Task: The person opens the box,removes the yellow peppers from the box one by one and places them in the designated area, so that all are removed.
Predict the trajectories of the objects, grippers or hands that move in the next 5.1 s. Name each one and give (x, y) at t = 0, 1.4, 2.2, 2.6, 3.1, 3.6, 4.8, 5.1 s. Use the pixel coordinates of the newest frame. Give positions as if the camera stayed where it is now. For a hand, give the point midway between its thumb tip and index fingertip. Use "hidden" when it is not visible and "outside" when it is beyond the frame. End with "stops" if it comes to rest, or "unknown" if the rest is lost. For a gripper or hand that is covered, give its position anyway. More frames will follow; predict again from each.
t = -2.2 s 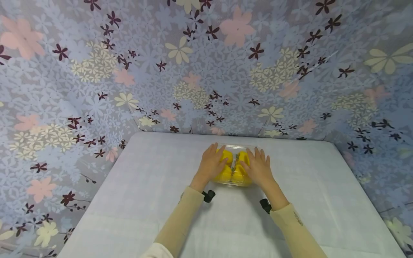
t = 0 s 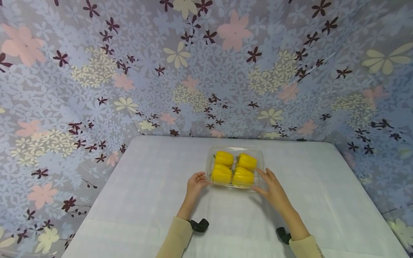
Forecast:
yellow bell pepper: (247, 162) (247, 162) (247, 162) (247, 162) (247, 162) (246, 160) (247, 157) (251, 153)
left hand: (213, 178) (212, 170) (214, 163) stops
right hand: (259, 178) (265, 156) (265, 130) (263, 136) (264, 137) (250, 158) (251, 156) (256, 152)

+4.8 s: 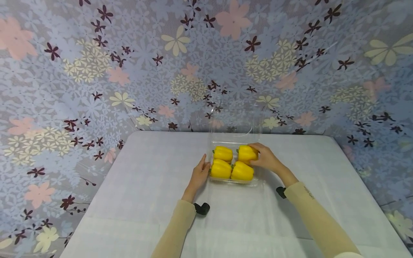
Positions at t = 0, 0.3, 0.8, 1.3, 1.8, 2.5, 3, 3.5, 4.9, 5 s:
yellow bell pepper: (248, 153) (252, 150) (260, 148) (277, 149) (278, 159) stops
right hand: (252, 153) (257, 148) (265, 147) (282, 148) (283, 157) (281, 159) (270, 153) (244, 169) (247, 165) (248, 164)

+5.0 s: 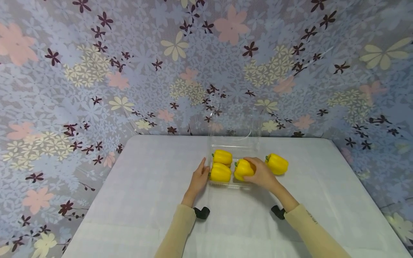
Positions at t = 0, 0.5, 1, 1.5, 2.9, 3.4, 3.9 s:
yellow bell pepper: (245, 170) (258, 162) (286, 158) (303, 163) (304, 171) stops
right hand: (248, 167) (261, 159) (288, 154) (306, 159) (272, 160) (231, 166) (222, 169)

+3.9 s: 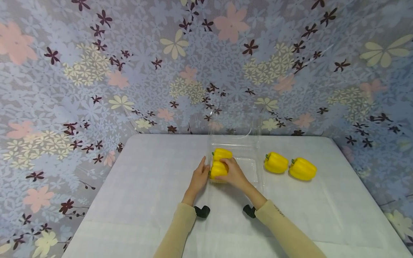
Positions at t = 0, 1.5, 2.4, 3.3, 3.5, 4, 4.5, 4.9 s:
yellow bell pepper: (219, 171) (236, 165) (282, 170) (277, 183) stops
right hand: (222, 168) (239, 161) (285, 164) (280, 178) (279, 178) (273, 159) (231, 154) (225, 156)

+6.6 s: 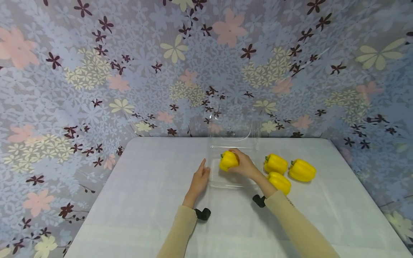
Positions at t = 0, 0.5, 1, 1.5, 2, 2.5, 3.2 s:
yellow bell pepper: (229, 161) (260, 157) (294, 170) (306, 185) (303, 193) stops
right hand: (233, 159) (263, 155) (298, 167) (309, 183) (306, 191) (305, 191) (310, 178)

